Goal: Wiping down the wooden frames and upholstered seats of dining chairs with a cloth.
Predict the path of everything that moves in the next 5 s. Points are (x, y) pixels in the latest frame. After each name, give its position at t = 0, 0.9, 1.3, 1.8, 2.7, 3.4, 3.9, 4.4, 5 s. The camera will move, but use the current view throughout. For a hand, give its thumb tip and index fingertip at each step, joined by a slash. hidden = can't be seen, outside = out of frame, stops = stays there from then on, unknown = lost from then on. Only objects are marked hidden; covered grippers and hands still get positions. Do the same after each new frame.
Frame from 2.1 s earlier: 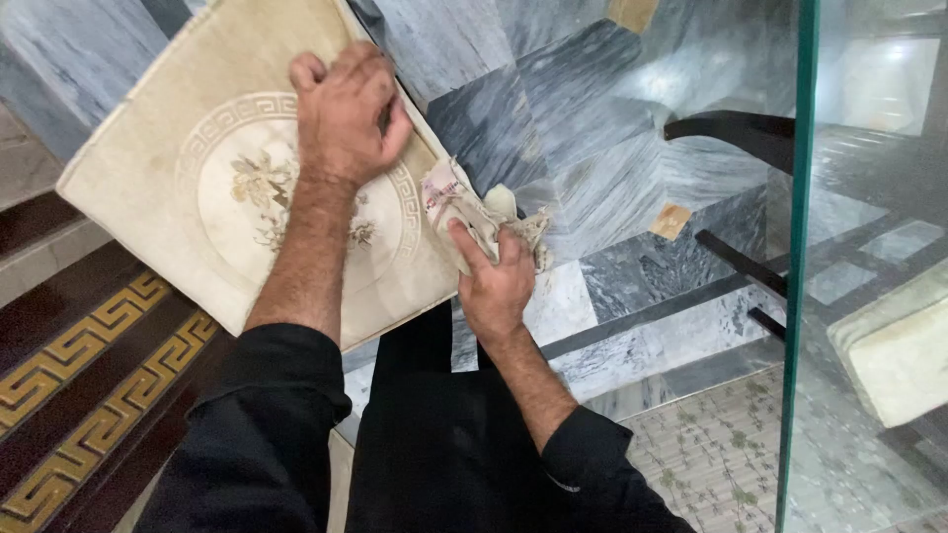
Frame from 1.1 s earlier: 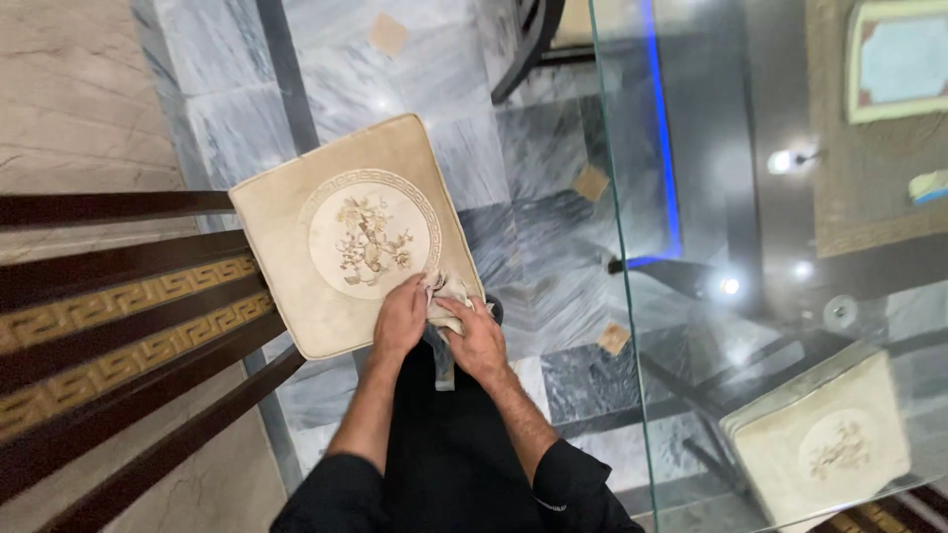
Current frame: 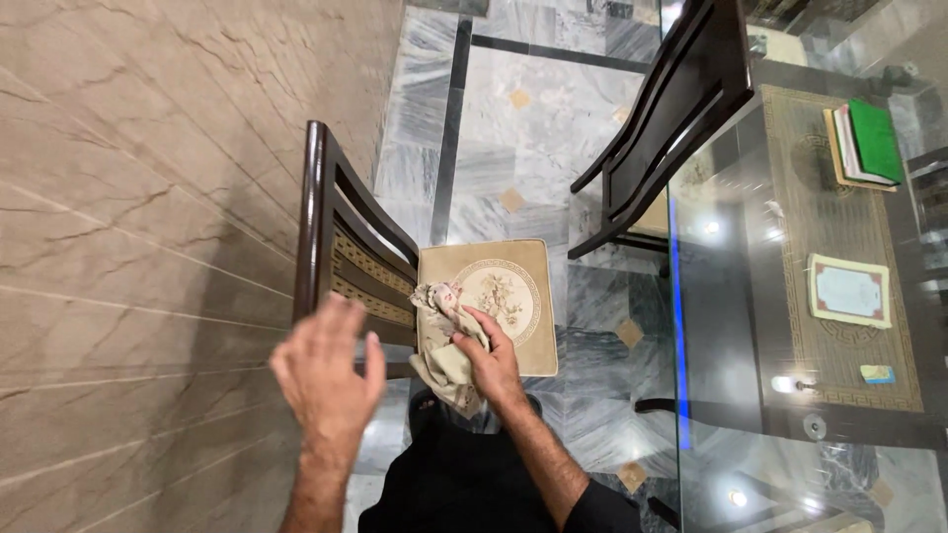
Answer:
beige cleaning cloth: (444, 348) (440, 308) (495, 319) (574, 325) (779, 313) (838, 300) (868, 302) (826, 269) (852, 227)
dark wooden chair with cream seat: (407, 296) (421, 285) (461, 271) (501, 269) (572, 252) (603, 269) (603, 268) (604, 276) (623, 292)
left hand: (379, 339)/(366, 310) (365, 315)/(341, 243) (466, 314)/(431, 233) (578, 309)/(562, 274) (773, 313)/(757, 259) (832, 309)/(805, 274) (893, 318)/(859, 251) (834, 259)/(819, 208) (883, 283)/(904, 212)
right hand: (457, 338)/(462, 308) (454, 301)/(461, 266) (533, 298)/(507, 246) (608, 299)/(584, 246) (828, 287)/(803, 236) (879, 303)/(899, 263) (926, 313)/(918, 267) (855, 337)/(893, 290) (864, 336)/(882, 308)

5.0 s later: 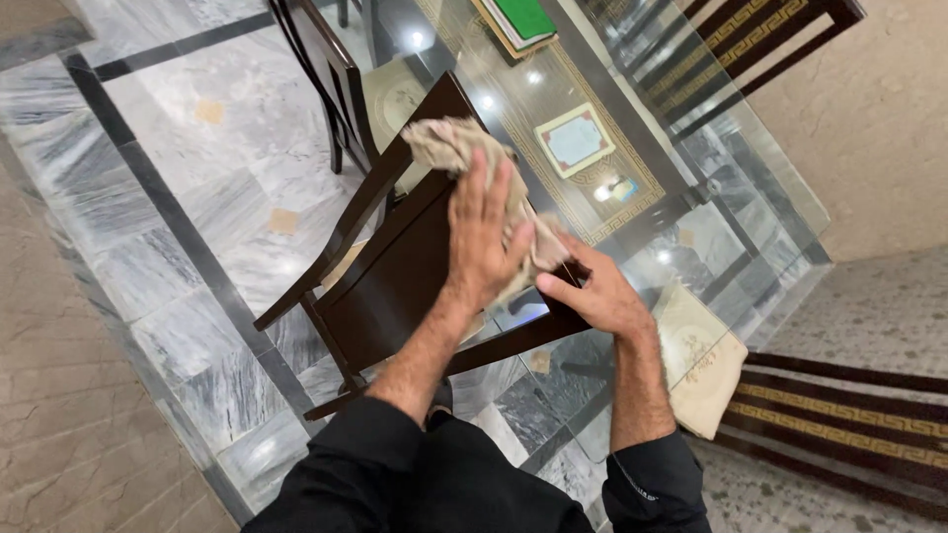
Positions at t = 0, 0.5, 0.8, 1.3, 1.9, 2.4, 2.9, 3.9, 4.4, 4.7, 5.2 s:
beige cleaning cloth: (481, 192) (455, 138) (459, 109) (521, 240) (507, 287) (521, 305) (520, 310) (451, 220) (448, 210) (430, 222) (440, 181)
dark wooden chair with cream seat: (422, 259) (430, 243) (431, 242) (431, 252) (442, 255) (447, 262) (457, 259) (424, 257) (408, 252) (399, 260) (402, 260)
left hand: (530, 224)/(504, 163) (482, 142)/(449, 88) (483, 126)/(465, 70) (530, 319)/(527, 278) (552, 359)/(521, 308) (559, 341)/(531, 304) (547, 340)/(538, 315) (484, 243)/(465, 224) (479, 234)/(453, 206) (436, 224)/(412, 208) (454, 166)/(426, 149)
right hand: (539, 282)/(547, 232) (530, 252)/(547, 210) (539, 238)/(543, 206) (584, 213)/(568, 191) (541, 236)/(555, 194) (562, 229)/(564, 196) (571, 229)/(570, 194) (552, 236)/(549, 211) (545, 238)/(545, 210) (532, 246)/(535, 215) (533, 231)/(543, 210)

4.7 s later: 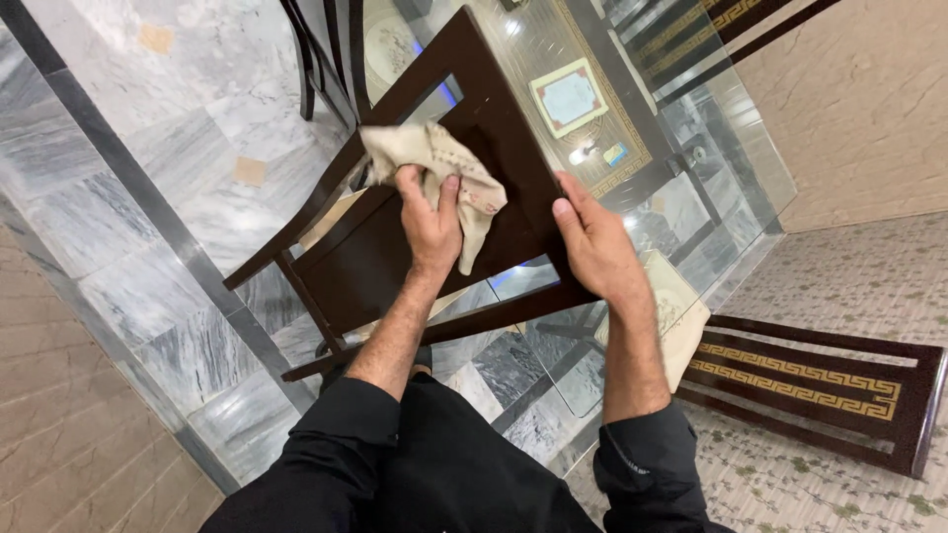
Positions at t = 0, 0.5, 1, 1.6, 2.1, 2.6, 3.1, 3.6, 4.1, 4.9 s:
beige cleaning cloth: (444, 175) (456, 131) (418, 152) (454, 133) (512, 214) (423, 276) (514, 232) (479, 283) (480, 280) (486, 277)
dark wooden chair with cream seat: (415, 215) (417, 215) (430, 207) (409, 208) (408, 212) (421, 215) (412, 237) (439, 236) (457, 232) (479, 218)
left hand: (452, 178)/(425, 159) (473, 114)/(441, 94) (427, 132)/(412, 127) (484, 159)/(462, 134) (535, 270)/(539, 249) (460, 312)/(450, 281) (558, 303)/(542, 261) (512, 312)/(500, 283) (516, 301)/(504, 280) (516, 290)/(505, 271)
right hand: (559, 204)/(561, 172) (562, 188)/(569, 167) (569, 188)/(578, 167) (556, 184)/(568, 159) (563, 180)/(570, 150) (566, 183)/(572, 152) (573, 204)/(566, 173) (596, 207)/(597, 168) (595, 201)/(619, 156) (623, 196)/(638, 146)

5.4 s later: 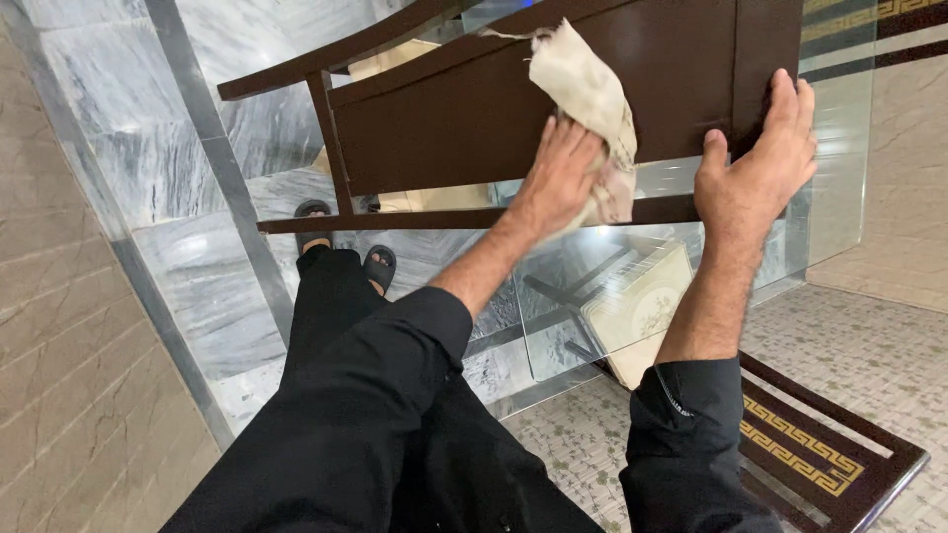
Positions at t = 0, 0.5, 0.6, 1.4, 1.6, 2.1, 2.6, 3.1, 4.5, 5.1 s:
beige cleaning cloth: (590, 118) (482, 116) (491, 111) (603, 36) (603, 33) (598, 1) (585, 26) outside outside (361, 71)
dark wooden chair with cream seat: (526, 111) (540, 95) (541, 88) (559, 87) (558, 84) (566, 60) (560, 54) (549, 53) (524, 81) (494, 76)
left hand: (610, 161)/(604, 127) (509, 119)/(496, 98) (516, 123)/(502, 100) (603, 94)/(622, 58) (613, 86)/(621, 52) (625, 6)/outside outside (616, 1)/outside (525, 49)/(513, 19) (379, 94)/(372, 65)
right hand: (715, 144)/(783, 82) (712, 146)/(783, 73) (724, 146)/(785, 72) (745, 105)/(820, 56) (745, 100)/(815, 55) (722, 62)/(835, 10) (716, 43)/outside (639, 2)/outside (536, 65)/(536, 22) (488, 71)/(497, 13)

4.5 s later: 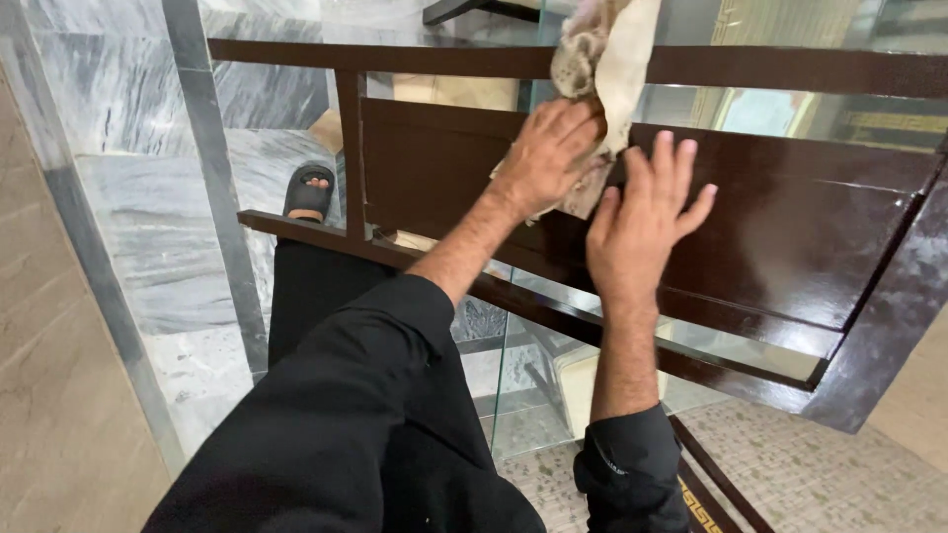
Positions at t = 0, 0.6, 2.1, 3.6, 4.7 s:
beige cleaning cloth: (600, 89) (397, 90) (372, 98) (358, 100) (364, 222)
dark wooden chair with cream seat: (592, 207) (558, 184) (521, 180) (522, 182) (518, 193)
left hand: (604, 161)/(603, 121) (413, 124)/(413, 86) (342, 108)/(359, 81) (382, 148)/(358, 108) (355, 269)/(369, 239)
right hand: (612, 192)/(632, 150) (552, 173)/(588, 115) (524, 144)/(558, 111) (511, 134)/(555, 110) (446, 248)/(479, 207)

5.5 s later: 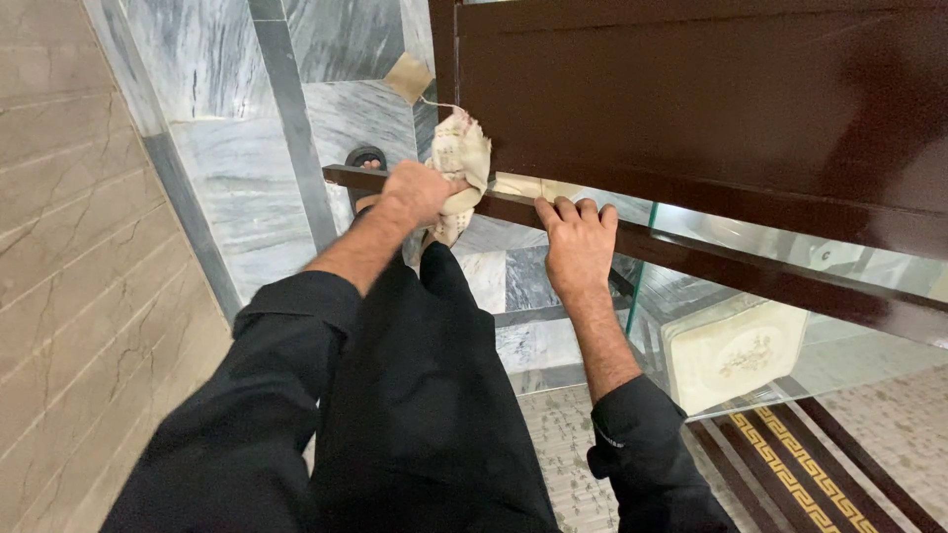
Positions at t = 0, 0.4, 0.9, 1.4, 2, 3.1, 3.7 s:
beige cleaning cloth: (456, 170) (464, 166) (460, 170) (456, 171) (454, 188) (493, 91) (503, 35)
dark wooden chair with cream seat: (667, 104) (667, 101) (668, 112) (663, 111) (657, 93) (645, 85) (658, 80)
left hand: (435, 206)/(460, 189) (437, 208)/(431, 197) (451, 195)/(457, 184) (440, 206)/(438, 196) (474, 225)/(450, 209) (515, 136)/(500, 95) (501, 11)/outside
right hand: (564, 230)/(543, 200) (568, 232)/(545, 198) (568, 237)/(549, 199) (565, 234)/(548, 198) (562, 229)/(543, 192) (613, 123)/(654, 68) (572, 106)/(594, 58)

